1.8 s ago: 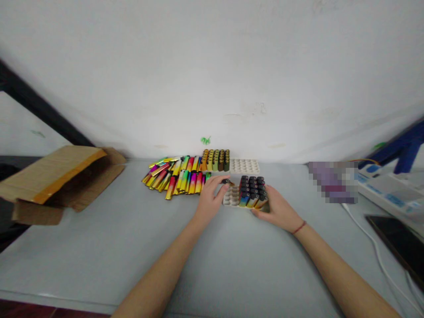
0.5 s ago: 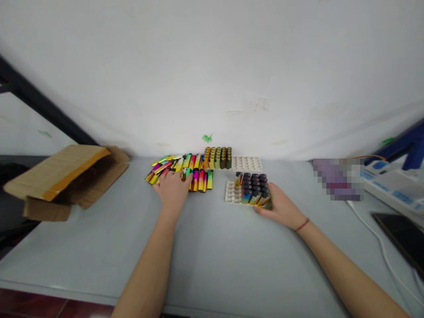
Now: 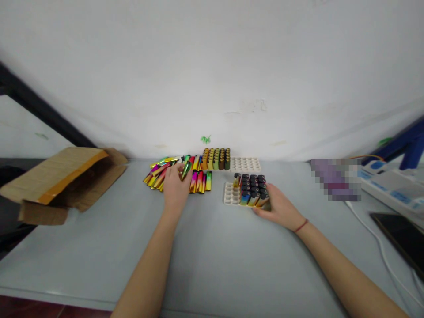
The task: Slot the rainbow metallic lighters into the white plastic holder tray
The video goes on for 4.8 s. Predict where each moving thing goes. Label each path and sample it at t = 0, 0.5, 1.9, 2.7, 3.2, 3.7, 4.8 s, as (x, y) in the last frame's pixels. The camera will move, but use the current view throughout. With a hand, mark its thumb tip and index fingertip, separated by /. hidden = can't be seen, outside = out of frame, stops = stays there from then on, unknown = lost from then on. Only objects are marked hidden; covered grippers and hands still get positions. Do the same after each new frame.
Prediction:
green-gold metallic lighter: (185, 170) hidden (207, 182) (206, 182) (209, 178) (227, 185) (235, 186)

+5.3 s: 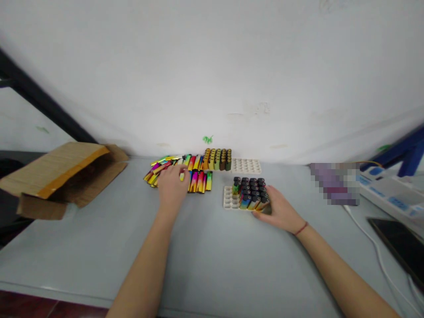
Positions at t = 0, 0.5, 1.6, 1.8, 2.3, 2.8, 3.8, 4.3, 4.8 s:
red-gold metallic lighter: (172, 183) (171, 182) (187, 172) (193, 172) (203, 183) (204, 184) (203, 182) (205, 185) (226, 186)
left hand: (187, 171)/(188, 170) (177, 180)/(172, 184) (183, 163)/(186, 169) (200, 165)/(195, 170) (199, 167)/(207, 182) (202, 174)/(206, 188) (199, 172)/(206, 187) (201, 175)/(208, 188) (227, 184)/(229, 180)

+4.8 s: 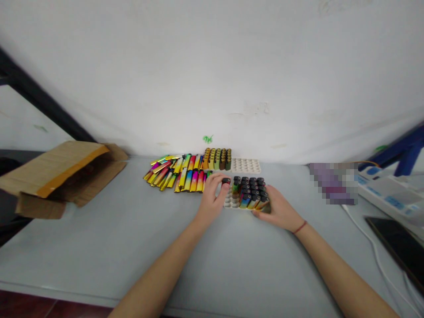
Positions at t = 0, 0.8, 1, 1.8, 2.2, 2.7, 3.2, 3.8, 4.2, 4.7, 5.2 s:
red-gold metallic lighter: (226, 185) (234, 192) stops
silver-gold metallic lighter: (182, 178) (182, 178) (182, 178) (182, 178) (180, 176) (195, 172) (196, 175) (198, 179) (199, 179) (199, 178) (222, 184)
left hand: (227, 183)/(229, 180) (235, 192)/(236, 184) (234, 192)/(234, 186) (183, 171)/(179, 172) (182, 174)/(178, 176) (201, 171)/(198, 167) unknown

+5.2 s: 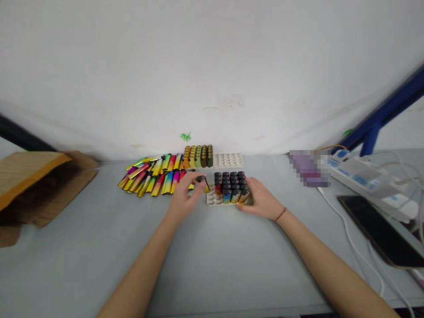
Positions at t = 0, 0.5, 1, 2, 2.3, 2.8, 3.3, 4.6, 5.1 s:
silver-gold metallic lighter: (203, 183) (217, 192) (219, 192) (219, 192) (219, 192) (219, 192) (219, 192) (219, 192) hidden
blue-gold metallic lighter: hidden hidden hidden (165, 168) (175, 176) (180, 182) (180, 181) (210, 186) (218, 195)
left hand: (204, 183)/(206, 178) (215, 193)/(214, 185) (204, 185)/(207, 178) (170, 168)/(170, 168) (168, 163)/(179, 173) (173, 168)/(180, 187) (174, 173)/(182, 186) (209, 184)/(210, 181) (214, 196)/(218, 190)

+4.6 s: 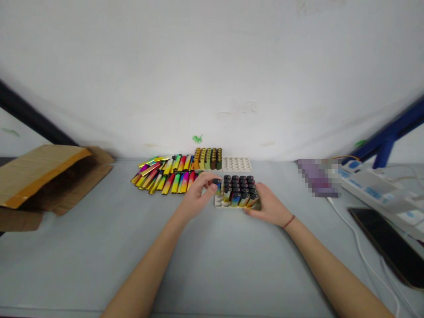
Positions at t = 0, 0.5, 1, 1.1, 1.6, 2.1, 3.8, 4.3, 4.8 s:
blue-gold metallic lighter: (218, 187) (225, 197) stops
left hand: (219, 185)/(220, 182) (223, 197)/(226, 192) (225, 199)/(227, 192) (225, 200)/(226, 191) (225, 201)/(225, 199) (225, 200)/(228, 200) unknown

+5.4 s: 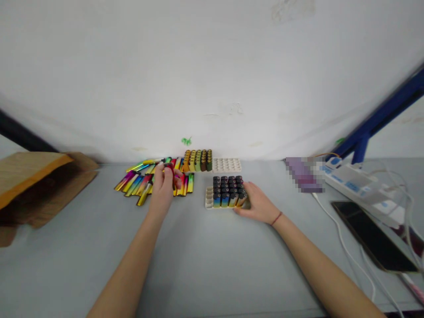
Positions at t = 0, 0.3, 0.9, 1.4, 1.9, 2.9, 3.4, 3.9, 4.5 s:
red-gold metallic lighter: (170, 171) (179, 184) (180, 186) (182, 185) (202, 183) (210, 184) stops
silver-gold metallic lighter: (144, 194) (144, 194) (144, 194) (144, 194) (144, 194) (144, 194) (147, 189) (141, 180) (186, 179)
left hand: (172, 165)/(170, 169) (174, 170)/(183, 185) (178, 178)/(182, 190) (181, 180)/(185, 191) (202, 180)/(203, 177) (207, 186)/(212, 176) (153, 187)/(147, 190) (147, 175)/(148, 178) (194, 179)/(190, 181)

